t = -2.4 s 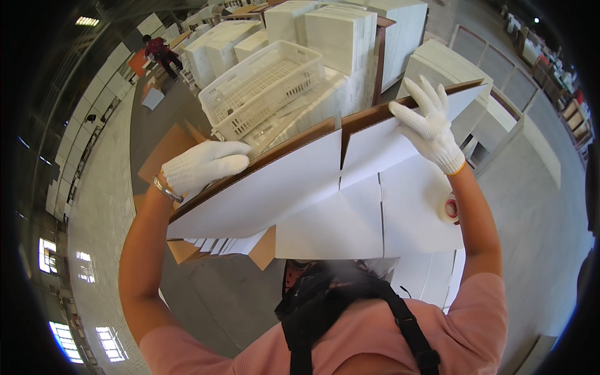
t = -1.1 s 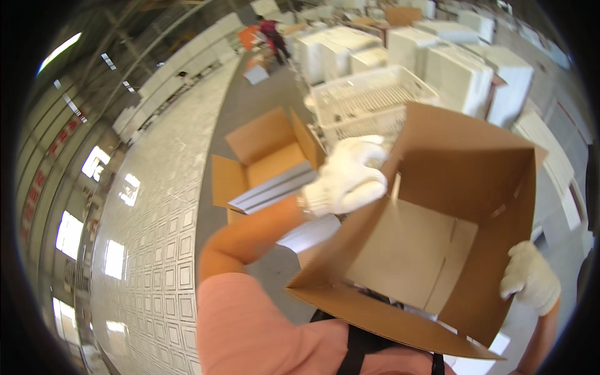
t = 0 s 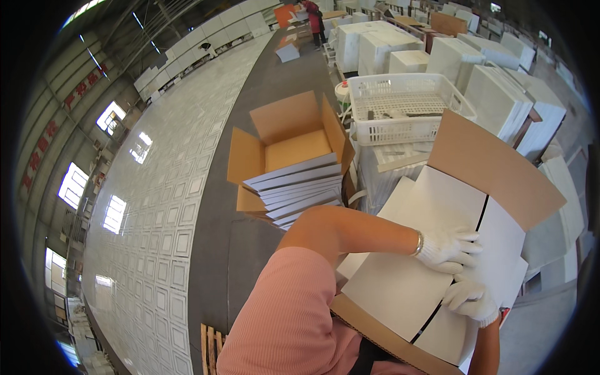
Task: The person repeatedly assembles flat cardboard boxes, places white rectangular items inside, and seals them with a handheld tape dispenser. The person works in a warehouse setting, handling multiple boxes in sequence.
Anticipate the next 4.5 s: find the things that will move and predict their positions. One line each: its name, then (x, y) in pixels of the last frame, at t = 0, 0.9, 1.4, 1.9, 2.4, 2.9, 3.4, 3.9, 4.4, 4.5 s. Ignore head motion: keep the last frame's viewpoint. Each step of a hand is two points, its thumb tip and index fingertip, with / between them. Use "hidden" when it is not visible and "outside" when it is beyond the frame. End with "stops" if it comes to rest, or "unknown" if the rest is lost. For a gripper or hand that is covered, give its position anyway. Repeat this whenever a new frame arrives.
white cardboard box with brown interior: (445, 248) (451, 251) (451, 259) (451, 260) (442, 270) (439, 273) stops
red tape dispenser: (503, 316) (503, 316) (503, 316) (503, 316) (503, 316) (503, 316) (503, 316) (492, 324) (469, 282) (461, 282)
left hand: (454, 273)/(470, 264) (462, 217)/(466, 231) (409, 245)/(421, 209) (409, 246)/(408, 192) (407, 235)/(416, 220) (401, 220)/(409, 205) (402, 222)/(408, 206) (408, 240)/(412, 223) (417, 243)/(425, 227) (417, 243)/(425, 227)
right hand: (455, 309)/(454, 309) (482, 309)/(486, 287) (517, 221)/(527, 188) (524, 194)/(527, 174) (496, 272)/(502, 257) (502, 281)/(511, 273) (504, 312)/(517, 310) (493, 326)/(502, 311) (486, 284)/(496, 248) (483, 286)/(491, 251)

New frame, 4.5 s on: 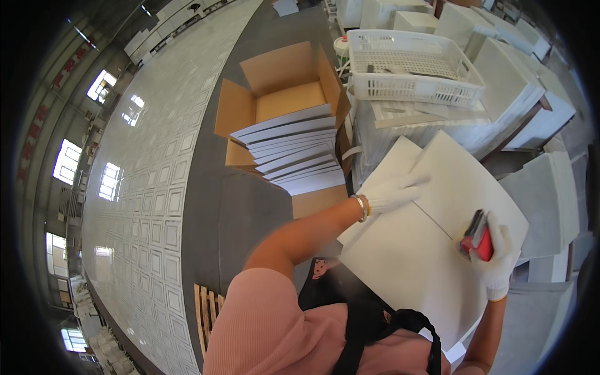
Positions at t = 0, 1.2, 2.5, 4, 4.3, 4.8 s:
white cardboard box with brown interior: (434, 230) (430, 241) (430, 241) (433, 238) (442, 235) (439, 242)
red tape dispenser: (476, 237) (470, 229) (424, 172) (427, 174) (448, 197) (412, 202)
left hand: (418, 194)/(427, 179) (462, 218)/(461, 230) (385, 178)/(379, 187) (393, 187)/(395, 177) (469, 141)/(474, 131) (501, 205)/(497, 204)
right hand: (484, 254)/(496, 216) (475, 260)/(484, 220) (457, 242)/(442, 206) (454, 241)/(437, 208) (444, 234)/(430, 204) (434, 223)/(427, 212)

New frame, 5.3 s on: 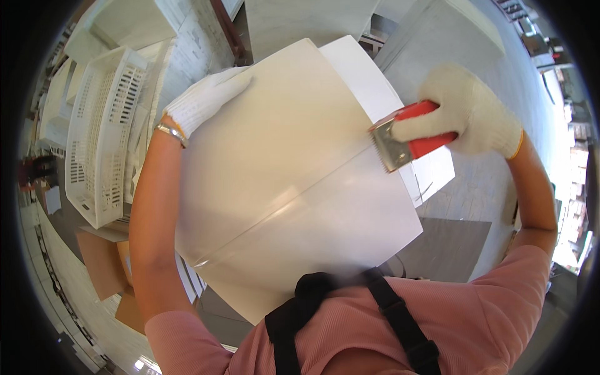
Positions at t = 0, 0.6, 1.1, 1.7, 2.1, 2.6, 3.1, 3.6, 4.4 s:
white cardboard box with brown interior: (292, 192) (301, 181) (325, 169) (302, 175) (276, 163) (253, 151) (250, 155) (255, 182) (206, 111)
red tape dispenser: (411, 134) (412, 115) (387, 121) (387, 109) (393, 106) (396, 104) (387, 114) hidden hidden
left hand: (246, 77)/(249, 75) (241, 77)/(247, 73) (323, 115)/(347, 84) (373, 137)/(369, 132) (376, 128)/(369, 123) (390, 121)/(382, 117) (403, 117)/(397, 111) (218, 204)/(184, 183) (99, 223)/(98, 194)
right hand: (441, 124)/(398, 133) (428, 122)/(400, 109) (401, 125)/(369, 114) (397, 111)/(386, 109) (381, 91)/(403, 80) (406, 97)/(385, 77) (387, 88)/(379, 72) (342, 107)/(327, 79) (358, 31)/(341, 23)

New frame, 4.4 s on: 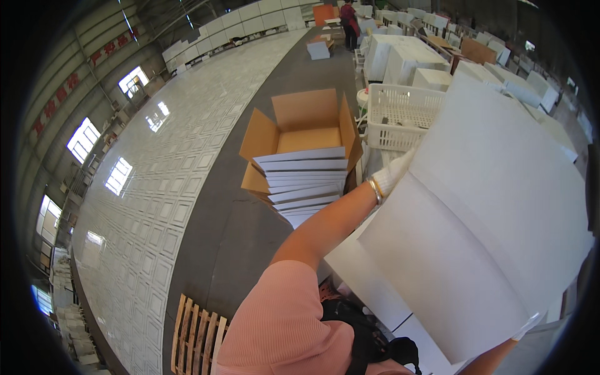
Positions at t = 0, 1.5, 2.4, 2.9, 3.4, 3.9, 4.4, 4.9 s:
white cardboard box with brown interior: (473, 225) (421, 264) (438, 255) (439, 256) (424, 260) (425, 249) (351, 119) (298, 124)
left hand: (407, 145)/(432, 150) (345, 195)/(345, 198) (402, 221)/(387, 200) (414, 196)/(418, 180) (354, 190)/(352, 196) (336, 183)/(333, 196) (218, 87)/(222, 95) (209, 122)/(206, 126)
right hand: (520, 292)/(520, 282) (485, 323)/(498, 312) (510, 265)/(513, 264) (512, 290)/(509, 295) (495, 321)/(488, 322) (517, 309)/(513, 310) (498, 112)/(498, 110) (372, 85)/(379, 91)

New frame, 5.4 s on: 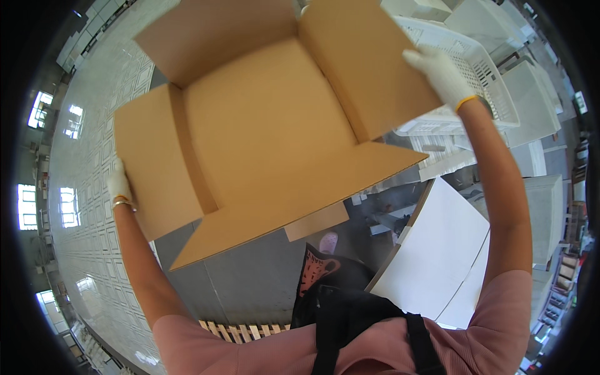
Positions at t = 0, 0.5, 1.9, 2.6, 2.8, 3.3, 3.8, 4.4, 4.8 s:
white cardboard box with brown interior: (267, 127) (276, 136) (319, 129) stops
red tape dispenser: hidden hidden (478, 292) (491, 287) (493, 290) (485, 294) (493, 312) stops
white cardboard box with brown interior: (445, 258) (445, 258) (435, 249) (439, 247) (457, 233) (472, 241) (454, 225) (475, 212) (472, 204)
left hand: (116, 163)/(118, 169) (160, 160)/(156, 166) (385, 237)/(376, 226) (457, 260)/(444, 249) (509, 239)/(505, 228) (485, 247)/(466, 225) (450, 309)/(448, 294) (508, 333)/(522, 300) (524, 292)/(523, 276)
right hand: (402, 53)/(402, 57) (367, 87)/(380, 87) (476, 292)/(482, 285) (489, 289)/(493, 282) (492, 287)/(496, 281) (490, 293)/(507, 287) (543, 283)/(546, 280) (555, 255)/(560, 249) (545, 257)/(556, 253)

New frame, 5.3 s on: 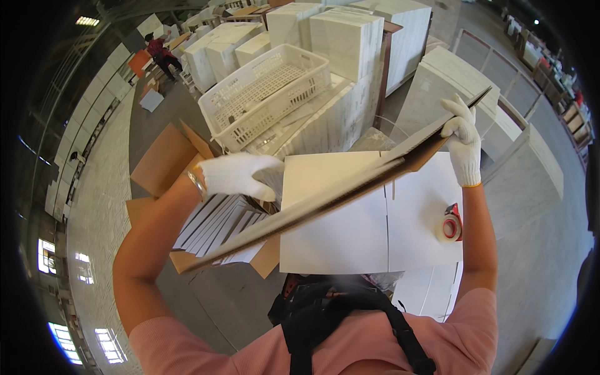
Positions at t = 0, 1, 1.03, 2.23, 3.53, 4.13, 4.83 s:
white cardboard box with brown interior: (352, 183) (327, 186) (325, 188) (345, 200) (346, 191) (336, 191) (358, 199)
left hand: (270, 198)/(279, 166) (299, 192)/(313, 151) (294, 186)/(311, 142) (338, 181)/(311, 177) (280, 148)/(300, 138) (301, 206)/(266, 170) (288, 192)/(293, 176)
right hand: (448, 129)/(447, 133) (441, 130)/(442, 129) (445, 132)/(447, 132) (431, 210)/(436, 211) (390, 214)/(384, 189) (371, 108)/(368, 88) (429, 169)/(442, 147)

